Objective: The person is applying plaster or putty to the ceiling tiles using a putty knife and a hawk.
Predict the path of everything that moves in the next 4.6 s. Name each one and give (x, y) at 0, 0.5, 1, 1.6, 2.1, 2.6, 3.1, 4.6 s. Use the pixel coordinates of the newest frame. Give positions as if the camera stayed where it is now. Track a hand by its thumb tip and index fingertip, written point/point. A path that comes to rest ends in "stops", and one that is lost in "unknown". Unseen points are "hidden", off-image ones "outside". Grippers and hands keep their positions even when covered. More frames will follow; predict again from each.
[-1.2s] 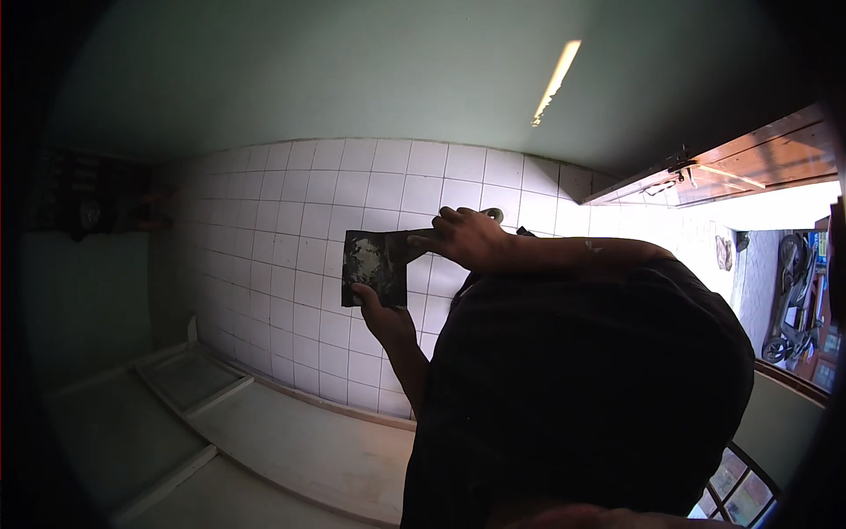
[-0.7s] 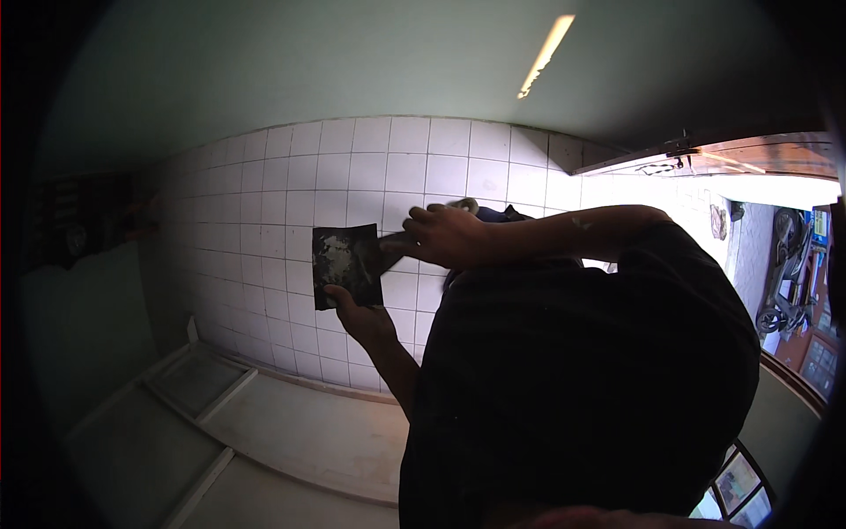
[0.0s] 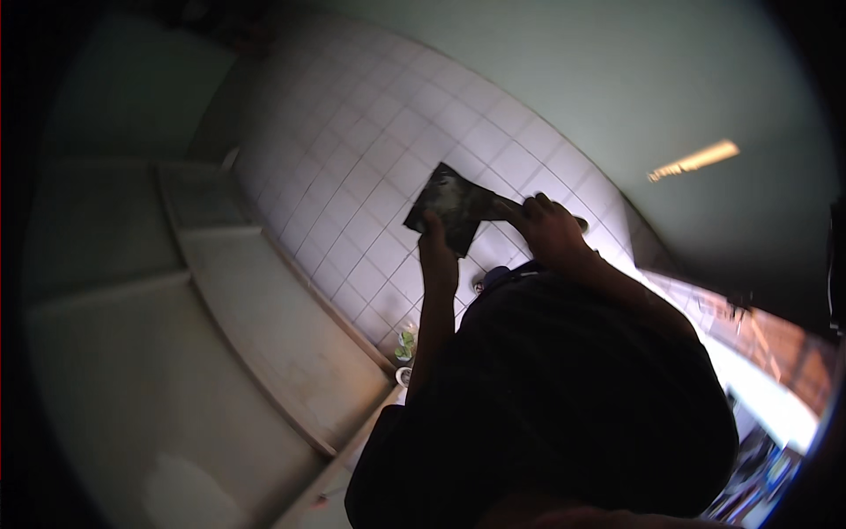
square black putty plate: (448, 209) (425, 244) (399, 269) (339, 230) (321, 198) (276, 184) (258, 188) (224, 124)
putty knife: (512, 210) (481, 223) (450, 255) (381, 211) (354, 164) (299, 154) (277, 168) (230, 125)
left hand: (426, 214)/(448, 210) (405, 254)/(434, 245) (382, 283)/(401, 268) (323, 241)/(347, 233) (305, 206)/(328, 200) (264, 192)/(287, 184) (245, 197)/(265, 189) (214, 123)/(229, 128)
right hand: (526, 236)/(501, 204) (503, 231)/(469, 222) (473, 254)/(435, 253) (406, 210)/(369, 213) (372, 161)/(347, 166) (312, 151)/(292, 158) (287, 164)/(270, 171) (230, 132)/(228, 124)

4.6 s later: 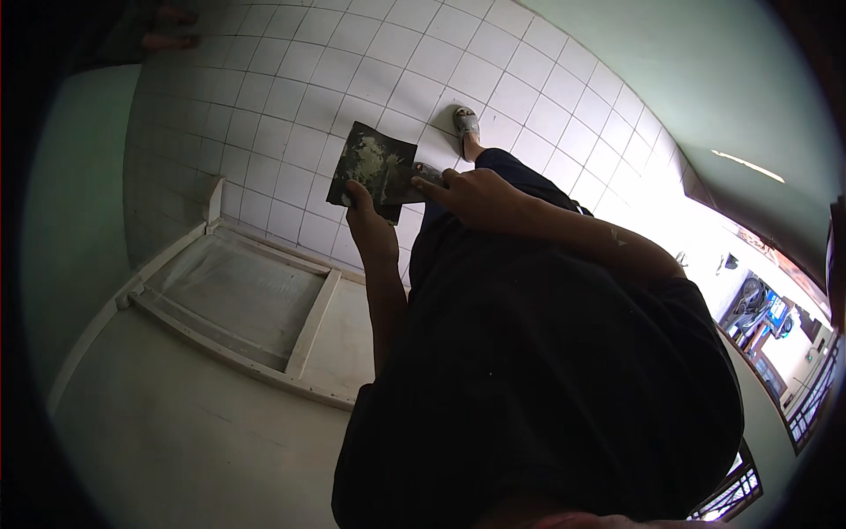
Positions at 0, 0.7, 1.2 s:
square black putty plate: (370, 171) (349, 164) (355, 166)
putty knife: (427, 180) (406, 184) (422, 192)
left hand: (348, 180)/(371, 175) (323, 173)/(346, 163) (326, 173)/(344, 154)
right hand: (455, 202)/(418, 178) (416, 203)/(390, 178) (409, 219)/(411, 187)

